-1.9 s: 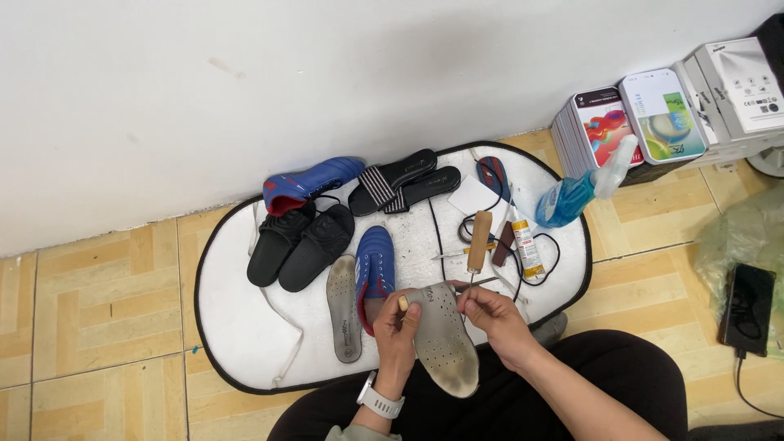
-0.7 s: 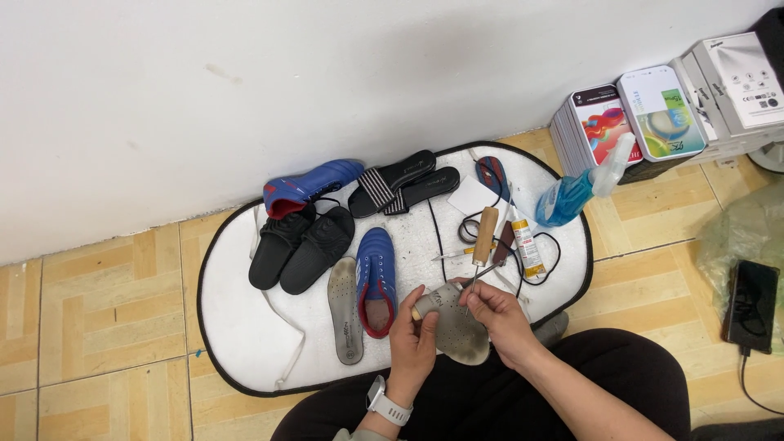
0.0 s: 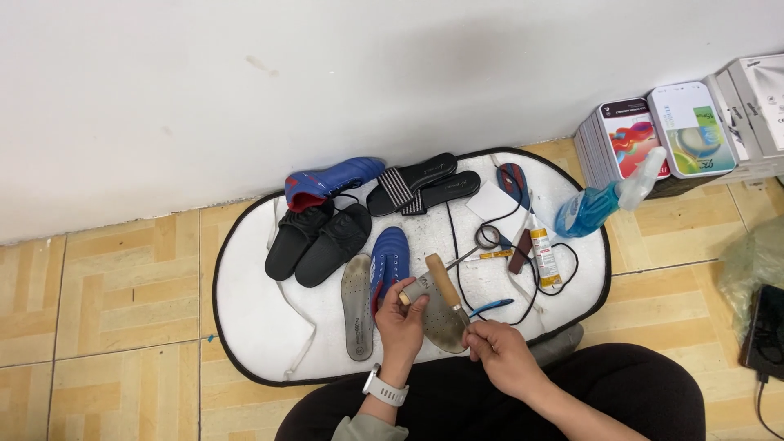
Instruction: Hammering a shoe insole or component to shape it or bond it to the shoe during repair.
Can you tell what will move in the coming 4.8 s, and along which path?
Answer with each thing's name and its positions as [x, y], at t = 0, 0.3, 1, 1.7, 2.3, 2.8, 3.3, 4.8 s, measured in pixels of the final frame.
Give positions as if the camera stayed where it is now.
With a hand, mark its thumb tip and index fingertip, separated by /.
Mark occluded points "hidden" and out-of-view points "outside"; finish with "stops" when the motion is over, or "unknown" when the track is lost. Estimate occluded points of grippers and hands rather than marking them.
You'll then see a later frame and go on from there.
worn grey insole: [439, 316] [436, 318] [438, 305] [435, 305] [434, 307] [432, 305] [433, 297] [448, 310]
awl with thick wooden handle: [446, 288] [440, 295] [429, 308] [437, 311] [451, 299] [445, 291] [433, 302] [550, 254]
long metal tool with pale wooden handle: [437, 274] [435, 273] [437, 271] [436, 268] [434, 269] [433, 269] [437, 270] [456, 281]
right hand: [470, 337]/[467, 351] [468, 342]/[465, 356] [463, 346]/[458, 360] [462, 342]/[460, 354] [471, 337]/[465, 345] [470, 334]/[463, 344] [461, 346]/[457, 360] [500, 296]/[491, 302]

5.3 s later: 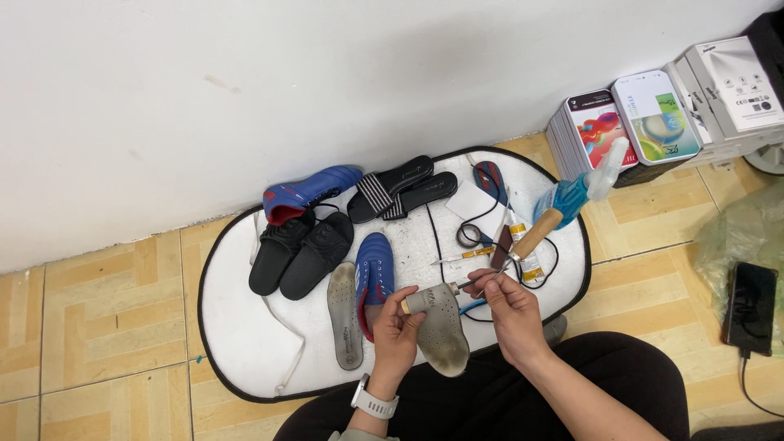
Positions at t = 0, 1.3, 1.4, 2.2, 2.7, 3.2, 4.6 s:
worn grey insole: [440, 328] [429, 334] [427, 334] [420, 318] [417, 317] [416, 310] [417, 310]
awl with thick wooden handle: [532, 239] [459, 265] [450, 266] [418, 305] [425, 293] [444, 322] [416, 301]
long metal tool with pale wooden handle: [448, 289] [429, 308] [428, 291] [420, 273] stops
left hand: [423, 313]/[417, 290] [405, 310]/[389, 326] [406, 308]/[383, 320] [398, 300]/[392, 285] stops
right hand: [486, 284]/[476, 286] [458, 318]/[455, 334] [457, 321]/[455, 335] [450, 349]/[445, 359] [451, 344]/[445, 354] [453, 355]/[446, 358] [445, 342]/[438, 351]

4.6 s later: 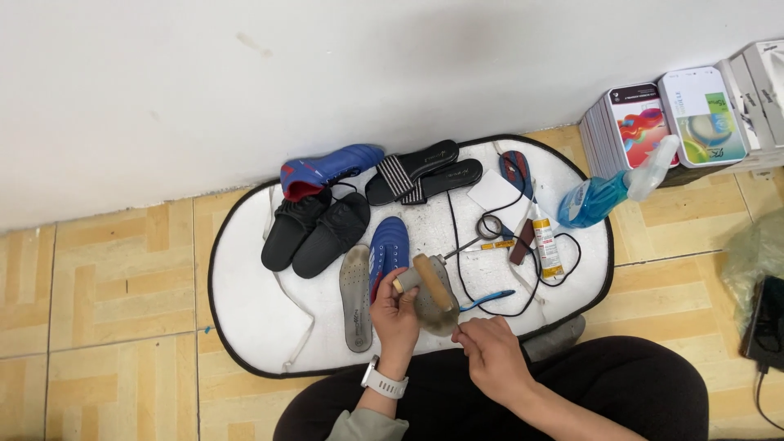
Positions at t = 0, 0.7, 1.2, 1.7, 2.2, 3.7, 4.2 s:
worn grey insole: [435, 298] [433, 292] [434, 289] [434, 289] [438, 286] [425, 280] [419, 283]
awl with thick wooden handle: [436, 289] [501, 325] [468, 315] [435, 298] [429, 292] [468, 308] [481, 324]
right hand: [463, 333]/[455, 342] [475, 344]/[467, 349] [471, 345]/[460, 353] [466, 338]/[459, 349] [463, 336]/[456, 347] [473, 340]/[463, 353] [477, 351]/[465, 355]

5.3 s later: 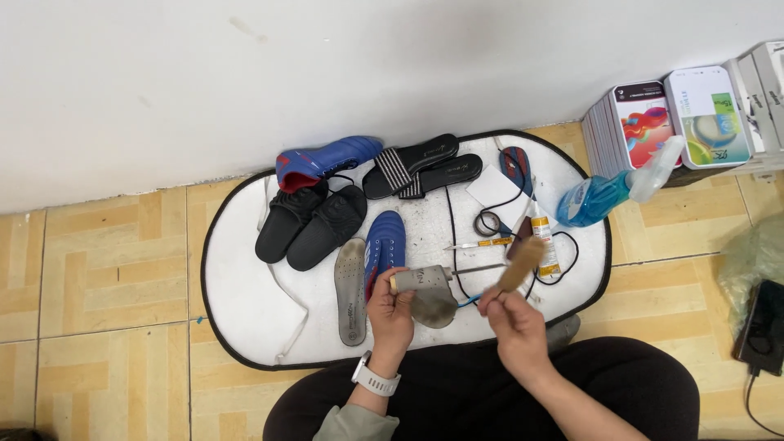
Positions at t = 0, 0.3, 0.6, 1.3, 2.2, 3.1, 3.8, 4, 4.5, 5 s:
worn grey insole: [429, 294] [447, 307] [452, 322] [450, 317] [451, 312] [427, 297] [428, 294] [432, 298] [430, 290] [428, 288]
awl with thick wooden handle: [517, 269] [533, 242] [549, 246] [495, 243] [495, 245] [441, 288] [464, 316] [427, 295] [440, 339] [453, 331]
long metal tool with pale wooden handle: [447, 274] [462, 282] [470, 282] [451, 273] [463, 279] [427, 261] [435, 264] stops
left hand: [411, 286]/[407, 271] [427, 294]/[423, 272] [438, 297]/[434, 278] [424, 290]/[422, 283] [447, 302]/[433, 277] [419, 283]/[414, 275] [422, 287]/[418, 274] [421, 290]/[421, 287] [418, 294]/[417, 289] [421, 289]/[420, 282]
right hand: [488, 306]/[480, 317] [493, 289]/[482, 298] [497, 287]/[484, 291] [478, 299]/[471, 313] [473, 297]/[462, 304] [463, 341]/[452, 350] [470, 353]/[458, 360] [455, 346]/[447, 358] [456, 366]/[445, 376] [463, 367]/[450, 364]

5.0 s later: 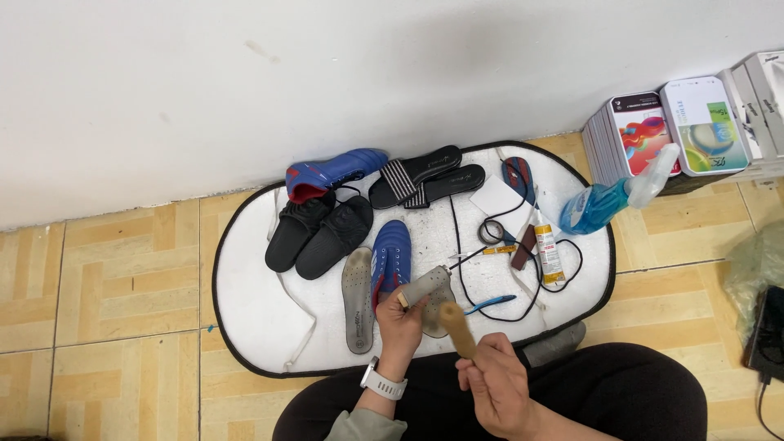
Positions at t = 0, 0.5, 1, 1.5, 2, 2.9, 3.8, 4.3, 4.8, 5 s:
worn grey insole: [434, 294] [435, 294] [427, 296] [431, 301] [440, 314] [424, 293] [425, 297] [425, 295] [433, 295] [432, 291]
awl with thick wooden handle: [458, 333] [438, 338] [451, 307] [443, 282] [467, 272] [456, 274] [449, 303] [448, 294] [471, 337] [441, 327]
left hand: [427, 295]/[426, 288] [429, 297]/[428, 293] [425, 294]/[423, 286] [424, 293]/[421, 283] [434, 298]/[422, 276] [415, 288]/[403, 278] [419, 292]/[409, 282] [419, 291]/[411, 285] [420, 293]/[415, 285] [418, 297]/[418, 287]
right hand: [468, 368]/[455, 366] [465, 368]/[453, 370] [474, 354]/[459, 354] [476, 332]/[465, 334] [496, 303]/[482, 306] [474, 330]/[463, 334] [461, 354]/[452, 359] [466, 349]/[458, 357] [467, 360]/[456, 363] [455, 359]/[442, 348]

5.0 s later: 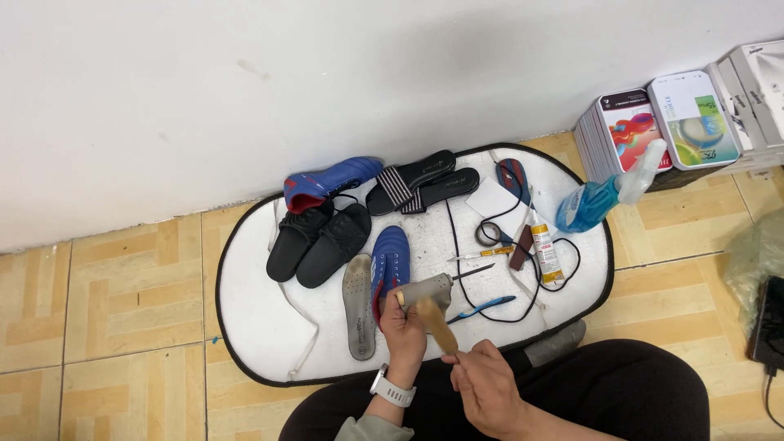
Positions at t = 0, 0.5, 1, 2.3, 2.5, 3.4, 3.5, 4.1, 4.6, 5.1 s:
awl with thick wooden handle: [439, 328] [432, 314] [425, 305] [449, 326] [461, 340] [444, 314] [434, 295] [439, 287] [423, 307] [450, 357]
long metal tool with pale wooden handle: [446, 281] [441, 277] [439, 273] [434, 273] [434, 271] [436, 273] [436, 272] [432, 270] [439, 271] [441, 272]
left hand: [416, 299]/[416, 290] [415, 295]/[413, 292] [412, 297]/[412, 294] [410, 295]/[405, 297] [410, 293]/[406, 293] [413, 295]/[408, 294] [413, 294]/[407, 293] [411, 294]/[405, 294] [415, 295]/[410, 293] [420, 299]/[415, 306]
right hand: [454, 360]/[441, 349] [453, 365]/[442, 354] [451, 360]/[438, 350] [458, 359]/[443, 351] [469, 370]/[456, 353] [462, 358]/[456, 366] [460, 349]/[447, 338] [461, 340]/[449, 330] [458, 353]/[446, 350] [460, 362]/[453, 371]

